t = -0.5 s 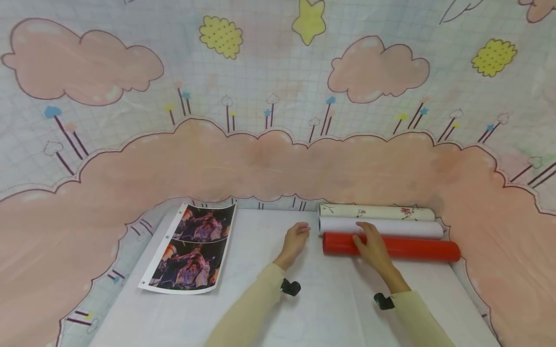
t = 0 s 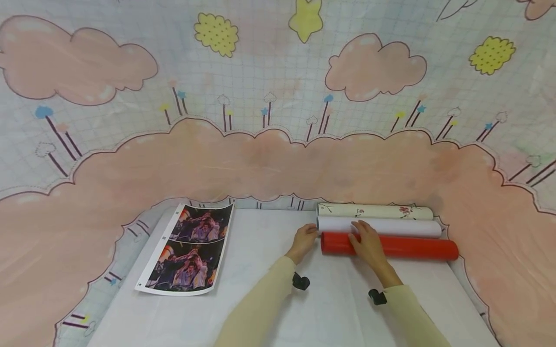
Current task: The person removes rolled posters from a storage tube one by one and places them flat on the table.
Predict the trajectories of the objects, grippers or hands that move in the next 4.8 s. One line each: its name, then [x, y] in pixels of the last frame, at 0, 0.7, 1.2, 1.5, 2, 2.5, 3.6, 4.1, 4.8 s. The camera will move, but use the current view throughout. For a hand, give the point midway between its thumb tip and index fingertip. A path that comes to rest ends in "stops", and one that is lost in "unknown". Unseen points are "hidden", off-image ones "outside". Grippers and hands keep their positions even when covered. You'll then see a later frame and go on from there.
white poster tube: [380, 227] [380, 227] [382, 224] [385, 224] [387, 224] [386, 222] [382, 237] [376, 256] [362, 275]
left hand: [312, 228] [315, 226] [320, 222] [325, 218] [329, 214] [319, 214] [303, 235] [293, 250] [280, 267]
right hand: [346, 228] [344, 231] [345, 228] [348, 225] [354, 221] [355, 220] [346, 239] [336, 256] [323, 274]

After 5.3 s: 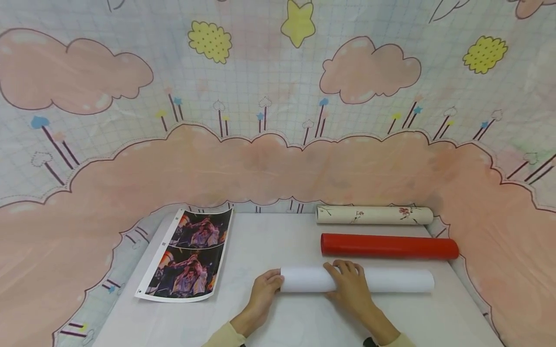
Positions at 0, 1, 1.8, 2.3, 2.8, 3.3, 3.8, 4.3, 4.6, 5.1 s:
left hand: [277, 274] [277, 273] [276, 272] [277, 275] [273, 277] [267, 275] [265, 273] [260, 272] [256, 271] [253, 268]
right hand: [319, 280] [312, 277] [305, 279] [306, 279] [312, 279] [308, 279] [310, 278] [311, 277] [313, 278] [316, 275]

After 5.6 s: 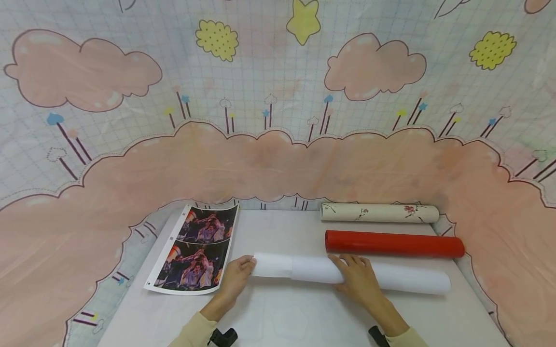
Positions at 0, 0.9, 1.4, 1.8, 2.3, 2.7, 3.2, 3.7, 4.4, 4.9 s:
white poster tube: [370, 276] [376, 277] [380, 277] [382, 276] [385, 275] [389, 275] [394, 276] [398, 279] [400, 272] [400, 258]
poster of team in white jerseys: [272, 266] [271, 263] [268, 263] [266, 262] [266, 260] [265, 259] [261, 257] [245, 245] stops
left hand: [251, 259] [239, 257] [231, 254] [226, 253] [221, 253] [216, 252] [204, 250] [181, 248] [185, 250] [187, 251]
right hand: [325, 271] [331, 272] [334, 271] [336, 271] [339, 270] [342, 269] [347, 267] [351, 269] [357, 267] [360, 255]

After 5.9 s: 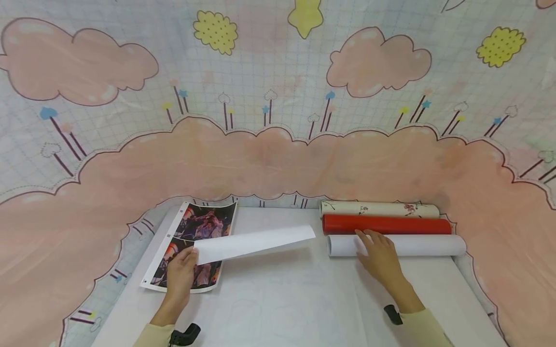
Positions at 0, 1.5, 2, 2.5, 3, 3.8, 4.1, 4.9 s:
poster of team in white jerseys: [255, 242] [307, 254] [302, 262] [303, 269] [298, 261] [297, 259] [293, 260] [291, 257]
left hand: [192, 247] [247, 240] [245, 238] [246, 234] [245, 233] [259, 257] [251, 252] [247, 244]
right hand: [351, 242] [316, 261] [321, 259] [325, 260] [326, 260] [324, 263] [322, 259] [324, 255]

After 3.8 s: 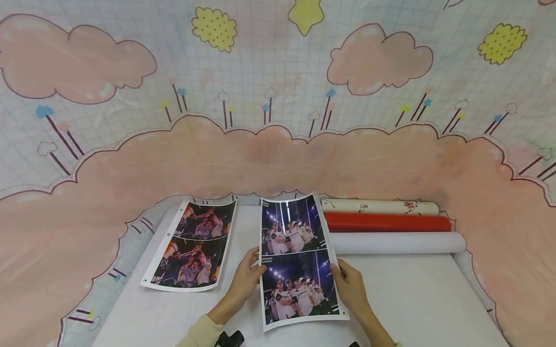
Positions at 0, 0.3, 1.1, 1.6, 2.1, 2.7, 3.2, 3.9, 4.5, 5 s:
poster of team in white jerseys: [297, 257] [293, 258] [292, 256] [297, 257] [297, 261] [284, 260] [278, 255] [276, 249] [273, 244] [273, 244]
left hand: [260, 256] [251, 250] [247, 243] [252, 246] [252, 250] [245, 248] [241, 244] [242, 242] [242, 239] [248, 241]
right hand: [324, 261] [323, 257] [324, 253] [330, 250] [329, 253] [315, 252] [307, 248] [301, 242] [297, 240] [296, 240]

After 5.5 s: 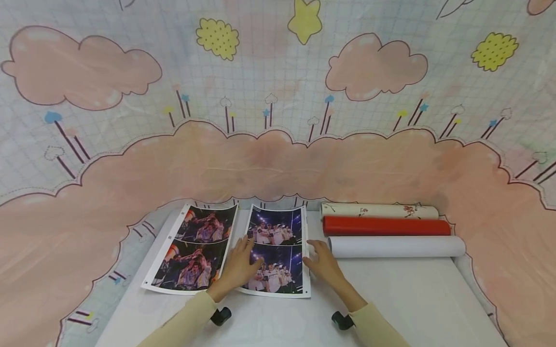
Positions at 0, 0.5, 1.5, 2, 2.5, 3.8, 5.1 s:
left hand: [253, 249] [274, 249] [299, 218] [307, 213] [310, 209] [325, 207] [332, 195]
right hand: [300, 249] [314, 255] [343, 226] [347, 219] [347, 215] [346, 218] [358, 205]

